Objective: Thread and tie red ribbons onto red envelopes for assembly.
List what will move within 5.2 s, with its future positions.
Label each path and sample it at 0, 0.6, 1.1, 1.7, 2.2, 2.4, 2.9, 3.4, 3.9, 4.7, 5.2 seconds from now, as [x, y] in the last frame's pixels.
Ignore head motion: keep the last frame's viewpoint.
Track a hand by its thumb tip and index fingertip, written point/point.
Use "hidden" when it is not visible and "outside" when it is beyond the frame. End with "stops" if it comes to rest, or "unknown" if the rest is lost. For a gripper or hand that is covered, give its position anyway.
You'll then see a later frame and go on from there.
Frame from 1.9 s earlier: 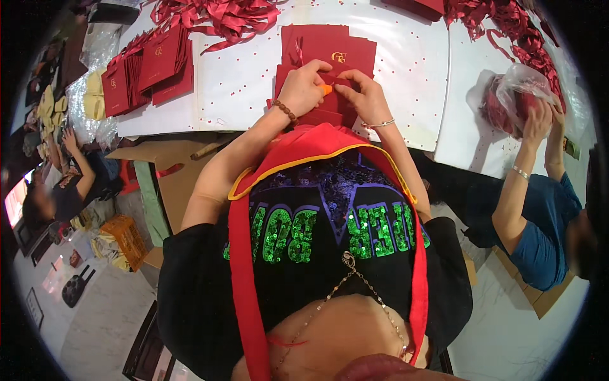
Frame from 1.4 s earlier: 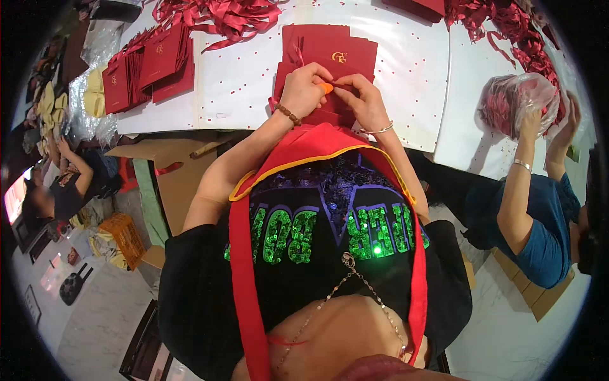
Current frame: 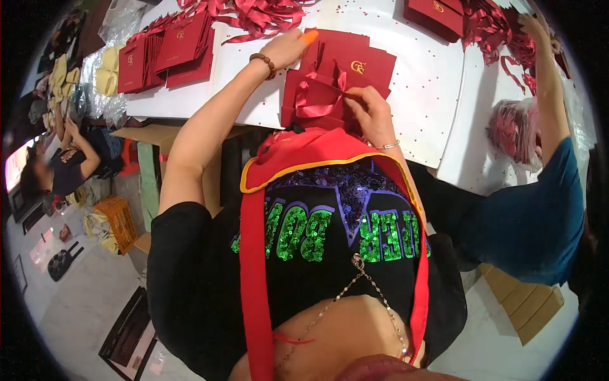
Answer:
red paper gift bag with gold logo: [322, 103] [322, 108] [321, 102] [339, 90] [348, 86] [350, 98] [345, 100] [342, 97] [340, 100] [337, 101] [334, 96]
red satin ribbon: [319, 93] [319, 101] [324, 55] [372, 72] [388, 63] hidden hidden hidden hidden hidden hidden
red satin ribbon: hidden hidden hidden hidden [251, 29] [252, 37] [251, 66] [245, 62] [242, 76] [227, 50] [213, 32]
left hand: [314, 39]/[307, 42] [345, 72]/[332, 70] [326, 15]/[337, 20] [323, 55]/[319, 50] [277, 34]/[277, 27] [276, 54]/[278, 50] [267, 98]/[265, 95] [299, 88]/[292, 80] [278, 120]/[273, 118] [243, 53]/[247, 41] [239, 21]/[240, 14]
right hand: [349, 101]/[350, 93] [348, 99]/[349, 89] [350, 100]/[353, 92] [389, 73]/[391, 54] [375, 75]/[385, 61] [375, 81]/[383, 69] [363, 91]/[373, 83] [353, 90]/[356, 74] [347, 86]/[352, 67] [346, 90]/[351, 69] [343, 91]/[350, 69]

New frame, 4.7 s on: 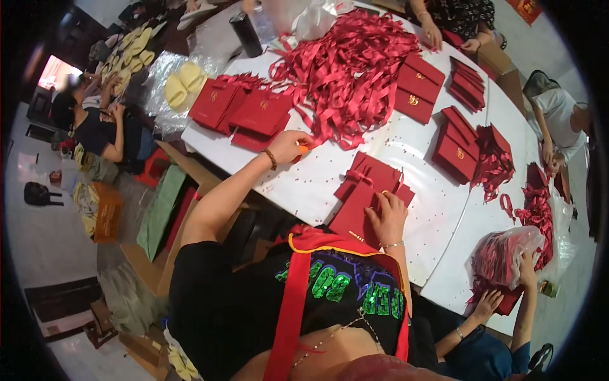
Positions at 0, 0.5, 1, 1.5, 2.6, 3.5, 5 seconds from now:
red satin ribbon: [306, 149] [299, 131] [263, 55] [253, 61] stops
bunch of red satin ribbons: [350, 76] [350, 76] [350, 76] [357, 100] [362, 112] [367, 99] [362, 91]
left hand: [307, 150]/[313, 141] [314, 121]/[316, 115] [259, 48]/[262, 43] [345, 106]/[341, 93] [339, 125]/[342, 119] [330, 73]/[339, 66] [324, 71]/[333, 67]

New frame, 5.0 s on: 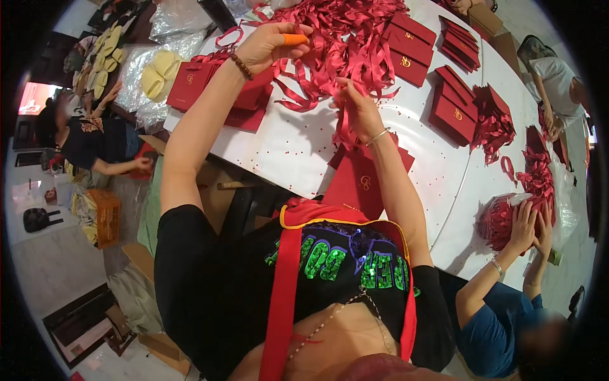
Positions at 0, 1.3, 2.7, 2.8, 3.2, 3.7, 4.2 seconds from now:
bunch of red satin ribbons: [344, 52] [326, 42] [337, 45] [336, 45] [333, 43] [333, 60] [337, 71]
red satin ribbon: [303, 48] [196, 17] [184, 23] [183, 26] [216, 42] [221, 40] [221, 40]
left hand: [301, 37]/[311, 31] outside [170, 21]/[170, 20] [168, 22]/[168, 22] [228, 45]/[232, 39] [328, 97]/[356, 58] [321, 67]/[337, 73]
right hand: [351, 83]/[335, 81] [337, 110]/[336, 113] [323, 130]/[327, 125] [323, 130]/[327, 125] [331, 124]/[333, 118] [336, 81]/[331, 82] [381, 82]/[374, 78]

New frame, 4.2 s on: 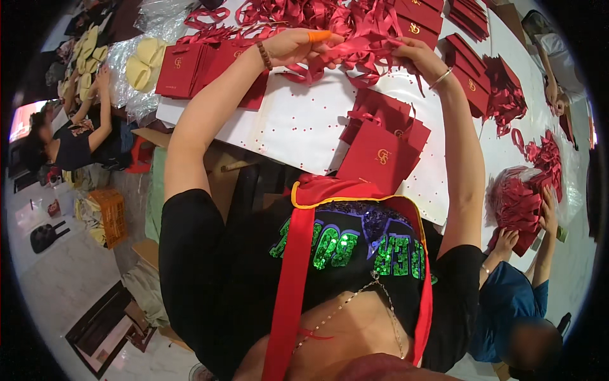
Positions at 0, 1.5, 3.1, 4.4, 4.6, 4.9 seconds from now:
red paper gift bag with gold logo: [379, 159] [379, 159] [365, 159] stops
bunch of red satin ribbons: [343, 38] [333, 41] [366, 82] stops
red satin ribbon: hidden [284, 77] [327, 155] [366, 123] [365, 121] [362, 118]
left hand: [326, 35]/[343, 40] [258, 78]/[262, 70] [355, 128]/[361, 128] [366, 130]/[368, 125] stops
right hand: [393, 49]/[384, 45] [323, 75]/[320, 65] [374, 143]/[383, 129] [372, 135]/[372, 123] stops

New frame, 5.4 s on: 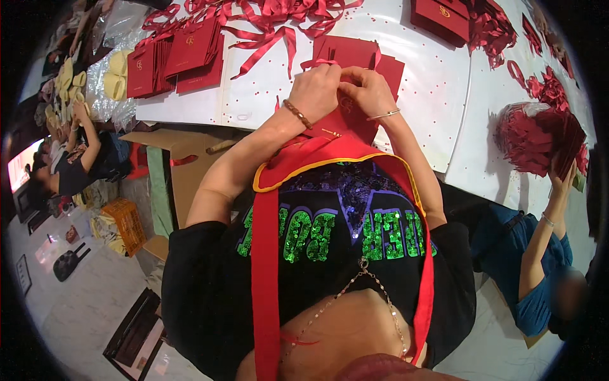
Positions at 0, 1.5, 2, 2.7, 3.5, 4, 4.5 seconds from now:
red paper gift bag with gold logo: [341, 112] [332, 108] [340, 108] [341, 110] [348, 112] [355, 120] [353, 119]
red satin ribbon: [316, 65] [301, 92] [316, 79] [279, 90] [343, 78] [312, 89] [312, 90]
left hand: [330, 81]/[332, 75] [332, 65]/[334, 67] [304, 76]/[299, 60] [222, 108]/[228, 97] [339, 78]/[343, 70] [360, 100]/[363, 93] [364, 98]/[363, 93]
right hand: [342, 84]/[341, 74] [337, 90]/[342, 79] [345, 84]/[349, 69] [341, 85]/[343, 71] [369, 100]/[376, 88] [374, 104]/[382, 95] [371, 104]/[379, 93]

